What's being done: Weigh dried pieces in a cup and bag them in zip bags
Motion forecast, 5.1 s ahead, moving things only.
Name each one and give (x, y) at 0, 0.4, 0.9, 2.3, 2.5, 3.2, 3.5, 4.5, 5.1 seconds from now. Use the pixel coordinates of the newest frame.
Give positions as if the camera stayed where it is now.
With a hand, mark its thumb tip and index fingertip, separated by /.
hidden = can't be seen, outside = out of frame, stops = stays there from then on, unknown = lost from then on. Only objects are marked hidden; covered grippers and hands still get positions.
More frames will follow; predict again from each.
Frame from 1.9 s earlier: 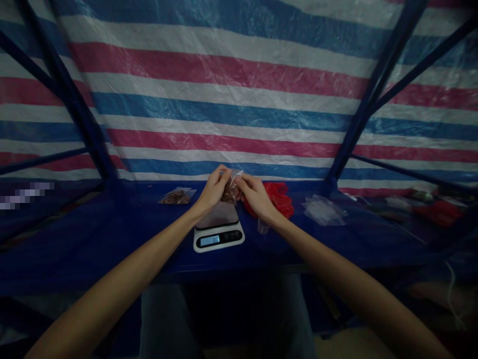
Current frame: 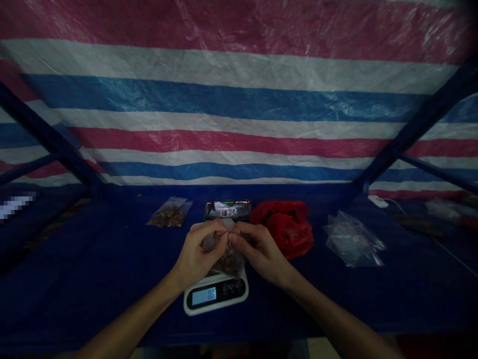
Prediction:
clear zip bag of dried pieces: (229, 253) (226, 245) (171, 211) (177, 220) stops
left hand: (231, 234)/(229, 242) (225, 225)/(225, 232) (178, 186)/(176, 190) (176, 198)/(182, 190) (173, 197)/(180, 188) (175, 199)/(179, 187) (177, 200)/(180, 187) (181, 203)/(184, 188) (183, 205)/(188, 191)
right hand: (228, 237)/(234, 252) (230, 230)/(237, 242) (322, 186)/(314, 200) (286, 212)/(271, 207) (281, 204)/(273, 202) (282, 223)/(278, 215) (272, 263)/(268, 255) (273, 269)/(264, 274) (279, 280)/(264, 255)

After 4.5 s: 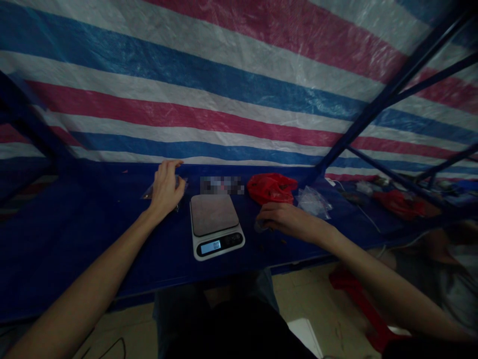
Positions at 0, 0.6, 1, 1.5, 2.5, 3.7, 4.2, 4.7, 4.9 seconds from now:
small clear plastic cup: (261, 224) (262, 225) (246, 203) stops
left hand: (180, 178)/(184, 163) (182, 180)/(186, 166) (181, 179)/(184, 166) (183, 180)/(187, 167) (184, 180)/(187, 166) (185, 181)/(186, 167) (184, 181)/(187, 167) (186, 181)/(191, 166) (186, 180)/(195, 166)
right hand: (264, 222)/(257, 228) (267, 231)/(256, 215) (250, 211)/(243, 196) (267, 254)/(277, 227) (263, 240)/(268, 235) (262, 214)/(259, 216) (244, 202)/(246, 205) (254, 206)/(254, 201) (254, 215)/(251, 207)

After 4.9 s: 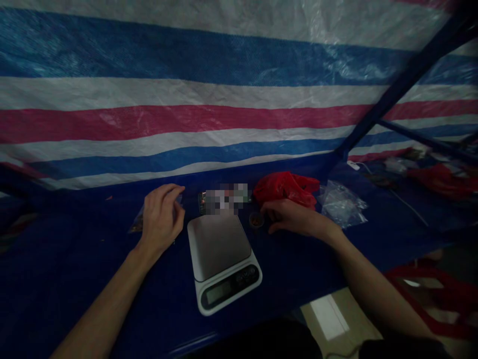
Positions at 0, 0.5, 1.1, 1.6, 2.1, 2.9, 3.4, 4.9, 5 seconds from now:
right hand: (269, 231)/(263, 220) (265, 220)/(265, 221) (261, 210)/(262, 211) (263, 211)/(263, 212) (257, 228)/(260, 230) (264, 203)/(257, 199) (296, 182)/(281, 185) (303, 182)/(305, 183) (302, 186)/(297, 186)

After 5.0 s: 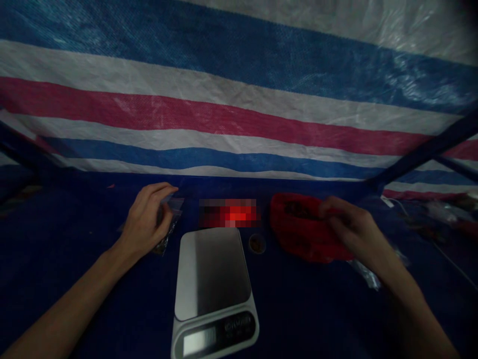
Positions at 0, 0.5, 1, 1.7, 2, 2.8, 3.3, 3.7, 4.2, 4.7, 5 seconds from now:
red plastic bag of dried pieces: (308, 227) (307, 228) (312, 236) (318, 248) stops
white digital kitchen scale: (215, 291) (215, 289) (220, 308) stops
left hand: (168, 205)/(178, 189) (199, 239)/(212, 227) (204, 246)/(222, 227) (177, 212)/(192, 199) (181, 217)/(197, 204) (177, 213)/(192, 201) (178, 213)/(194, 201) (178, 213)/(194, 198) (181, 214)/(196, 199) stops
right hand: (327, 220)/(321, 220) (308, 234)/(290, 237) (314, 224)/(299, 222) (301, 236)/(278, 221) (292, 230)/(274, 222) (296, 223)/(278, 224) (300, 218)/(288, 215) (311, 213)/(305, 208) (279, 243)/(271, 239) (266, 248)/(255, 250) (265, 247)/(256, 247)

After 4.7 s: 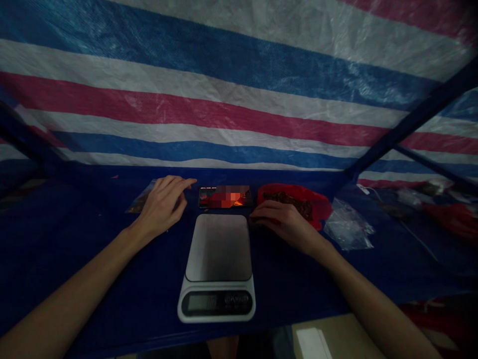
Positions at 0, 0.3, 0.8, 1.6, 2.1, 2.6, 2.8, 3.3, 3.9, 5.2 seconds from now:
right hand: (256, 219)/(247, 221) (256, 219)/(249, 220) (256, 219)/(249, 219) (259, 219)/(250, 219) (257, 217)/(246, 214) (246, 232)/(235, 225) (265, 216)/(253, 210) (272, 220)/(268, 222) (267, 244)/(262, 240) (264, 230)/(259, 234)

